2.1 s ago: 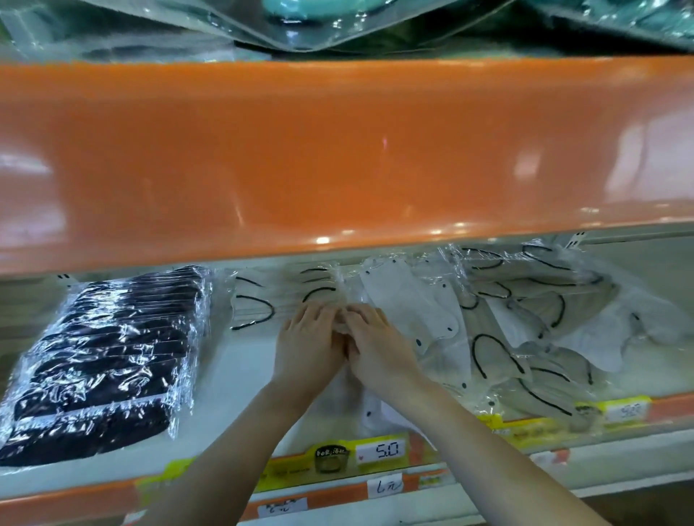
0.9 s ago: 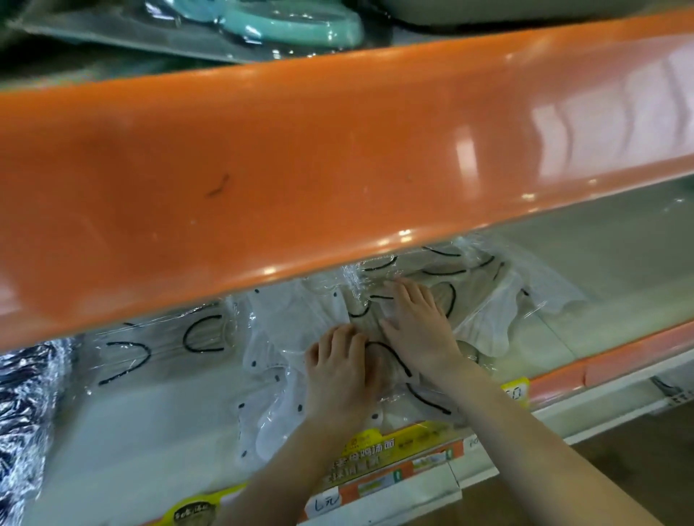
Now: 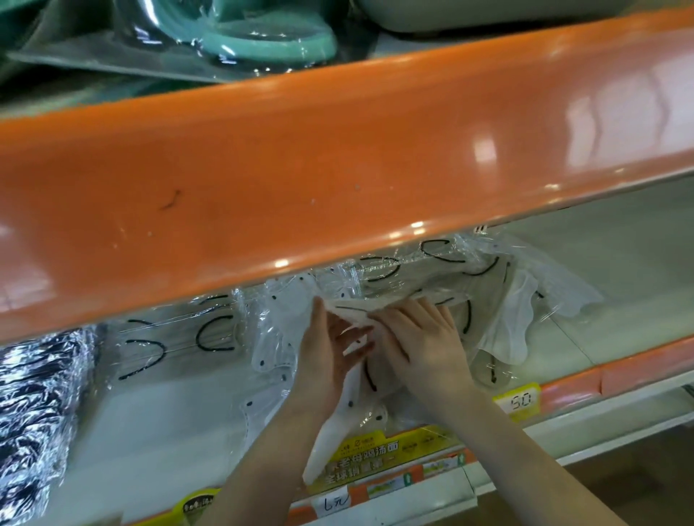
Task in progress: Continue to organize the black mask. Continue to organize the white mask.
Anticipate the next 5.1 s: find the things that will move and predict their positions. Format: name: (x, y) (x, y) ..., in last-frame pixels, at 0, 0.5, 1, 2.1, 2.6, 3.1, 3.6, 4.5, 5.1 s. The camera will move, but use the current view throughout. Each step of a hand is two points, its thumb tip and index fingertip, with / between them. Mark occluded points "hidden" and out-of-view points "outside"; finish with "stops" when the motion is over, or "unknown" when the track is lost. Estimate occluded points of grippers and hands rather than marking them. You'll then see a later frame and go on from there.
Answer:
wrapped grey mask with black ear loops: (374, 312) (332, 349) (260, 344) (142, 386) (166, 367) (175, 355) (174, 346) stops
left hand: (324, 293)/(362, 313) (282, 334)/(289, 330) (193, 376)/(200, 341) (121, 403)/(131, 404) (159, 396)/(176, 383) (182, 389)/(179, 361) (172, 377)/(174, 366) (365, 366)/(368, 348) (392, 364)/(392, 354)
right hand: (378, 318)/(373, 314) (388, 329)/(394, 308) (328, 321)/(324, 319) (221, 410)/(202, 402) (231, 380)/(212, 367) (204, 378)/(203, 369) (196, 380)/(200, 357) (384, 357)/(378, 340) (423, 356)/(446, 323)

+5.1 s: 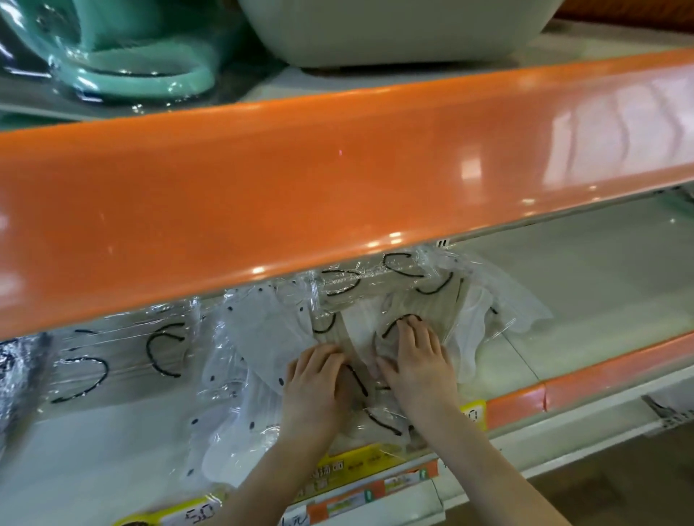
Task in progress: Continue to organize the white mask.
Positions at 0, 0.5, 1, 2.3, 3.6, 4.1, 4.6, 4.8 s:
wrapped grey mask with black ear loops: (418, 312) (400, 324) (380, 329) (159, 369) (116, 376) stops
left hand: (342, 381)/(346, 370) (338, 375)/(347, 367) (386, 385)/(361, 333) (102, 407)/(131, 389) (102, 404)/(99, 392) (93, 398)/(96, 381) (210, 376)/(223, 356) (266, 374)/(277, 358)
right hand: (379, 372)/(402, 338) (382, 348)/(380, 342) (356, 338)/(350, 347) (201, 360)/(187, 347) (132, 411)/(150, 372) (138, 404)/(152, 370) (222, 385)/(226, 374) (280, 384)/(285, 385)

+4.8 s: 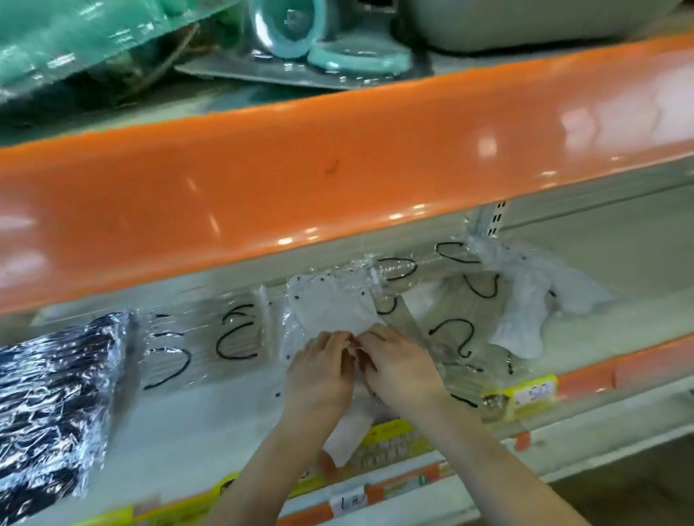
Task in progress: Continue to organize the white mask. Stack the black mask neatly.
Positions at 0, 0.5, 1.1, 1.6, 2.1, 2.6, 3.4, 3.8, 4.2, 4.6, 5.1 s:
wrapped grey mask with black ear loops: (466, 311) (466, 311) (466, 311) (463, 320) (414, 336) (337, 356) (188, 366) (195, 357) (201, 362) (196, 362) (191, 362)
left hand: (346, 348)/(351, 337) (422, 362)/(418, 354) (418, 362)/(414, 338) (428, 347)/(426, 352) (344, 336)/(352, 334) (272, 352)/(313, 359) (142, 410)/(148, 387) (134, 398)/(123, 339) (199, 416)/(196, 389) (194, 392)/(198, 386) (198, 364)/(201, 353)
right hand: (361, 358)/(361, 360) (453, 356)/(445, 337) (448, 353)/(450, 342) (449, 362)/(446, 349) (484, 335)/(472, 331) (417, 341)/(393, 340) (250, 402)/(225, 381) (240, 369)/(226, 355) (236, 391)/(224, 379) (216, 387)/(222, 363) (219, 377)/(223, 358)

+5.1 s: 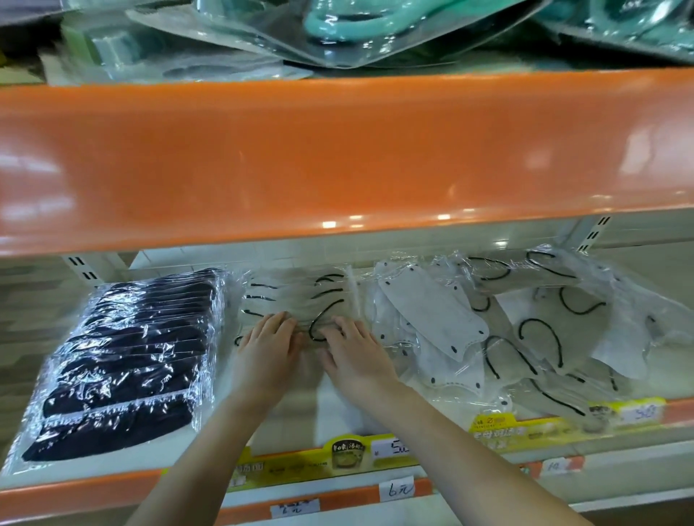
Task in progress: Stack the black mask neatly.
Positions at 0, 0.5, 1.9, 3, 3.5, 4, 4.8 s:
wrapped grey mask with black ear loops: (561, 320) (561, 320) (546, 329) (494, 310) (373, 340) (326, 319) (296, 326)
left hand: (298, 328)/(296, 319) (417, 345)/(412, 339) (531, 359)/(534, 345) (454, 287)/(460, 303) (331, 343)/(309, 316) (278, 340)/(289, 321) (272, 349)/(283, 350)
right hand: (322, 343)/(321, 327) (427, 345)/(422, 343) (544, 382)/(539, 356) (558, 310)/(547, 311) (439, 347)/(423, 350) (374, 317)/(358, 323) (340, 358)/(321, 346)

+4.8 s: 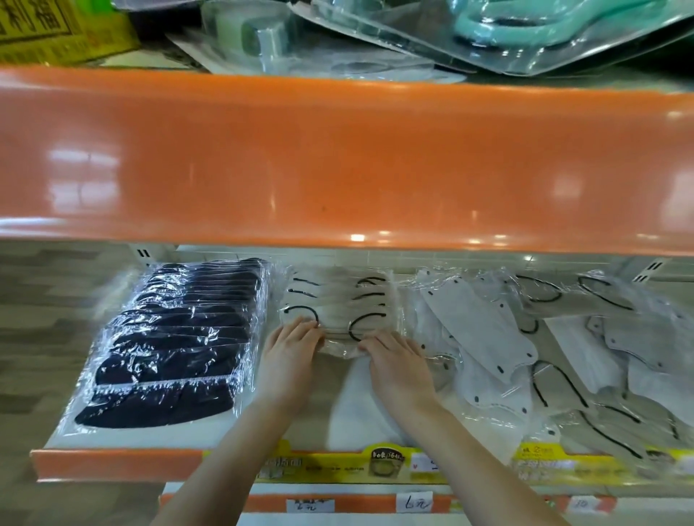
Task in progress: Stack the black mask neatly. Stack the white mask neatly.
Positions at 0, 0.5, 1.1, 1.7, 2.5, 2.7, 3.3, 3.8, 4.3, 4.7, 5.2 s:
wrapped grey mask with black ear loops: (582, 410) (582, 410) (582, 410) (582, 410) (568, 400) (572, 397) (597, 372) outside (613, 399) (544, 383) (468, 374)
left hand: (313, 346)/(321, 348) (332, 364)/(329, 360) (398, 360)/(401, 348) (533, 392)/(532, 380) (561, 397)/(540, 375) (569, 406)/(546, 386) (573, 372)/(582, 366) outside (537, 381)/(553, 381) (476, 362)/(501, 356) (447, 363)/(448, 347)
right hand: (378, 364)/(359, 349) (355, 367)/(353, 353) (429, 341)/(416, 333) (559, 392)/(554, 385) (558, 402)/(554, 358) (570, 396)/(565, 380) (594, 379)/(622, 341) (666, 404)/(688, 382) (663, 394)/(669, 386) (603, 407)/(604, 384) (525, 384)/(503, 360)

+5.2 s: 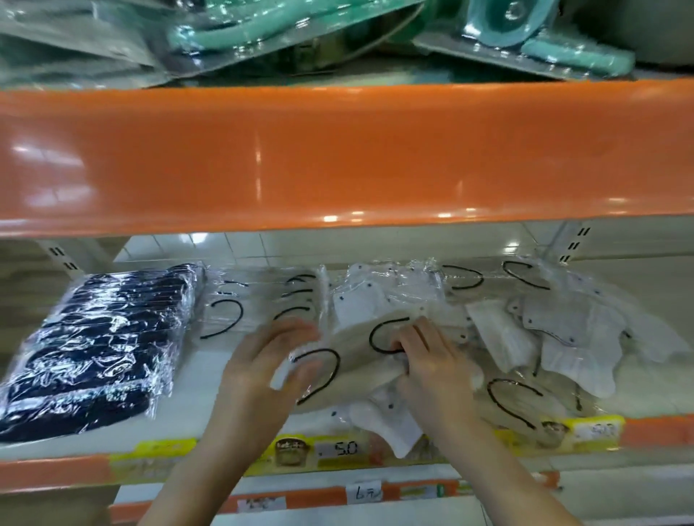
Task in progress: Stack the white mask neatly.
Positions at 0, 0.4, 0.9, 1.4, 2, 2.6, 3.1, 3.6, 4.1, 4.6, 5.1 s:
wrapped grey mask with black ear loops: (352, 360) (282, 322) (260, 332) (257, 324) stops
wrapped grey mask with black ear loops: (539, 401) (539, 401) (539, 401) (539, 401) (539, 401) (539, 401) (539, 401) (539, 401) (548, 382) (525, 379) (526, 334)
left hand: (315, 350)/(321, 335) (250, 342)/(266, 332) (239, 352)/(252, 344) (256, 354)/(254, 353) (282, 347)/(289, 331) (412, 361)/(422, 348) (495, 393)/(490, 377) (470, 392)/(473, 369) (456, 373)/(464, 371) (455, 360)/(460, 362) (449, 357)/(462, 347)
right hand: (421, 366)/(401, 344) (315, 329)/(315, 324) (293, 348)/(289, 339) (275, 348)/(291, 331) (302, 338)/(300, 328) (449, 357)/(435, 350) (509, 394)/(505, 363) (504, 396)/(516, 366) (504, 401)/(511, 388) (504, 423)/(503, 391) (568, 342)/(572, 350)

